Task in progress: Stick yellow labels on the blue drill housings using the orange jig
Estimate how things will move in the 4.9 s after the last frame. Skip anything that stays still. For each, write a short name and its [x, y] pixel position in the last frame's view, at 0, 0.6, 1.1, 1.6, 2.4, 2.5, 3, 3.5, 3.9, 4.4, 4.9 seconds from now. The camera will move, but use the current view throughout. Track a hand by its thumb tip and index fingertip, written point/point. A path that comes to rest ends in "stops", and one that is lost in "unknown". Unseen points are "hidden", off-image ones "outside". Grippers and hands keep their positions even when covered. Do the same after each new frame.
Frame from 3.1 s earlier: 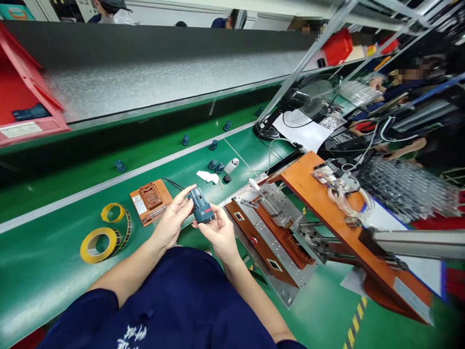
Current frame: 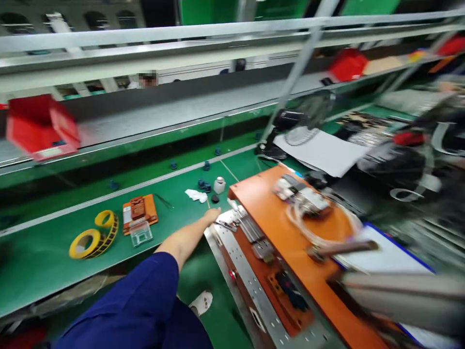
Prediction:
blue drill housing: hidden [158, 242] [79, 190] [81, 193] stops
blue drill housing: [113, 185] [113, 185] [113, 185] [107, 188] [132, 214] [136, 210] [140, 210] stops
black tweezers: [163, 202] [163, 202] [163, 202] [163, 202] [163, 202] [163, 202] [163, 202] [164, 204] [165, 196] [129, 195] [109, 199]
clear hinged jig lid: [141, 234] [141, 234] [141, 234] [141, 234] [141, 234] [141, 234] [141, 235] [142, 218] [146, 220] stops
left hand: [225, 210]/[222, 208] [157, 251]/[166, 234] [90, 189]/[89, 190] [109, 191]/[101, 188] [123, 210]/[131, 211] [121, 218]/[126, 220] [122, 230]/[129, 231] [125, 209]/[129, 209] [117, 217]/[116, 215] [103, 219]/[104, 220] [103, 220]/[104, 225]

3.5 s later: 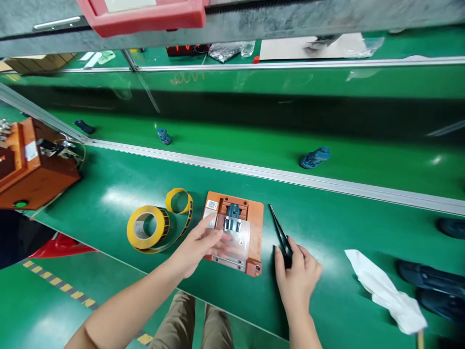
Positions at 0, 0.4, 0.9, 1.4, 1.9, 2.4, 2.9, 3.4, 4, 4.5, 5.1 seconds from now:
black tweezers: [280, 236] [300, 228] [246, 209] [199, 187] [265, 198] [276, 205] [271, 203] [272, 202] [329, 222] [278, 222] [278, 221]
clear hinged jig lid: [231, 238] [233, 240] [233, 240] [233, 240] [233, 240] [233, 240] [233, 240] [233, 240] [233, 240] [225, 289] [226, 279]
left hand: [220, 227]/[221, 217] [192, 205]/[193, 201] [175, 210]/[174, 206] [173, 210]/[172, 214] [198, 206]/[190, 192] [227, 268]/[234, 251] [226, 267]/[235, 253] [230, 265]/[238, 244] [237, 249]/[237, 218] [225, 315]/[234, 320] [231, 221]/[229, 226]
right hand: [280, 248]/[289, 240] [296, 244]/[298, 243] [224, 212]/[222, 207] [184, 197]/[188, 192] [240, 205]/[243, 203] [252, 216]/[254, 214] [248, 215]/[251, 213] [248, 215]/[250, 213] [297, 219]/[297, 213] [278, 231]/[280, 217] [243, 221]/[242, 227]

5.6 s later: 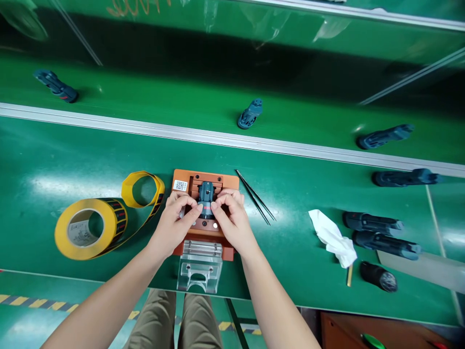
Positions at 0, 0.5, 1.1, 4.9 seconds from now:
blue drill housing: [206, 200] [206, 200] [205, 200] [89, 321]
left hand: [200, 205]/[198, 211] [200, 206]/[198, 210] [187, 202]/[192, 210] unknown
right hand: [214, 203]/[214, 210] [215, 204]/[216, 210] [217, 208]/[204, 200] outside/[117, 281]

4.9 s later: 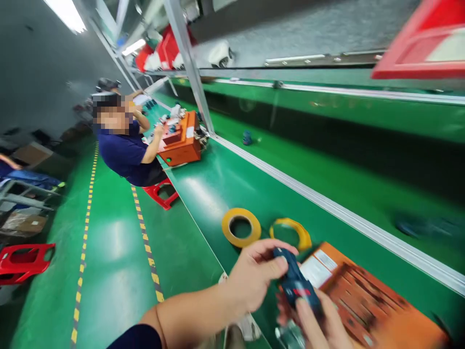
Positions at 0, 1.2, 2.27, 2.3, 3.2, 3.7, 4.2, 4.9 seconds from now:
blue drill housing: [247, 139] [247, 139] outside outside outside stops

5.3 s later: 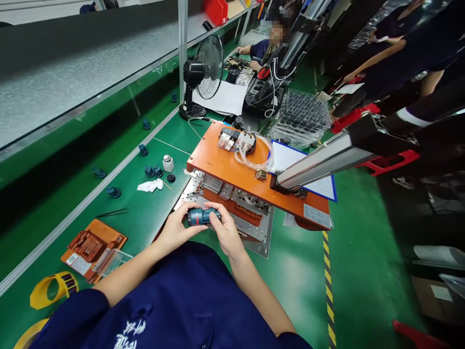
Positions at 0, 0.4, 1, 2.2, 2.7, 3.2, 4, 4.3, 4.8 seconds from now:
blue drill housing: hidden hidden hidden [276, 241] [272, 228] [264, 257] outside outside outside
blue drill housing: [203, 216] [207, 222] [217, 233] [249, 204] hidden hidden hidden hidden hidden
blue drill housing: [99, 174] [99, 174] [99, 174] [99, 174] [99, 174] [99, 174] [99, 174] [99, 174] [77, 192]
left hand: [206, 227]/[202, 208] [213, 232]/[212, 216] [220, 241]/[222, 227] [249, 206]/[248, 200] unknown
right hand: [210, 213]/[204, 205] [214, 215]/[211, 216] [223, 224]/[218, 228] [278, 247]/[280, 242] [269, 227]/[267, 228] [263, 253]/[266, 259] [104, 273]/[106, 269] [100, 274]/[106, 272] [109, 267]/[112, 266]

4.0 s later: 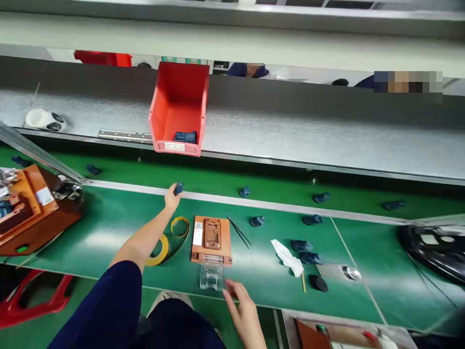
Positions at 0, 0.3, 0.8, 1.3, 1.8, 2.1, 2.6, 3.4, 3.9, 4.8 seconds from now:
blue drill housing: [178, 189] [172, 174] [169, 180] stops
blue drill housing: [245, 192] [245, 192] [243, 191] [227, 199] [218, 261] [217, 233] [215, 232] stops
black tweezers: [239, 232] [239, 232] [239, 232] [239, 232] [239, 232] [239, 232] [233, 225] [224, 229] [217, 229] [257, 237]
clear hinged jig lid: [211, 277] [211, 277] [211, 277] [211, 277] [211, 277] [211, 277] [216, 276] [218, 267] [219, 272] [215, 245]
left hand: [186, 195]/[183, 184] [177, 175]/[173, 172] [243, 192]/[238, 182] [227, 186]/[232, 193] [217, 240]/[225, 251] [206, 261]/[206, 265] [201, 279]/[205, 272] [207, 271]/[208, 260] [209, 275]/[210, 261] [206, 245]/[203, 234]
right hand: [226, 290]/[224, 283] [216, 277]/[215, 276] [222, 279]/[220, 277] [239, 268]/[235, 268] [221, 276]/[221, 241] [216, 245]/[217, 222] [230, 235]/[230, 225] [225, 233]/[224, 234] [218, 232]/[218, 233] [251, 242]/[245, 241]

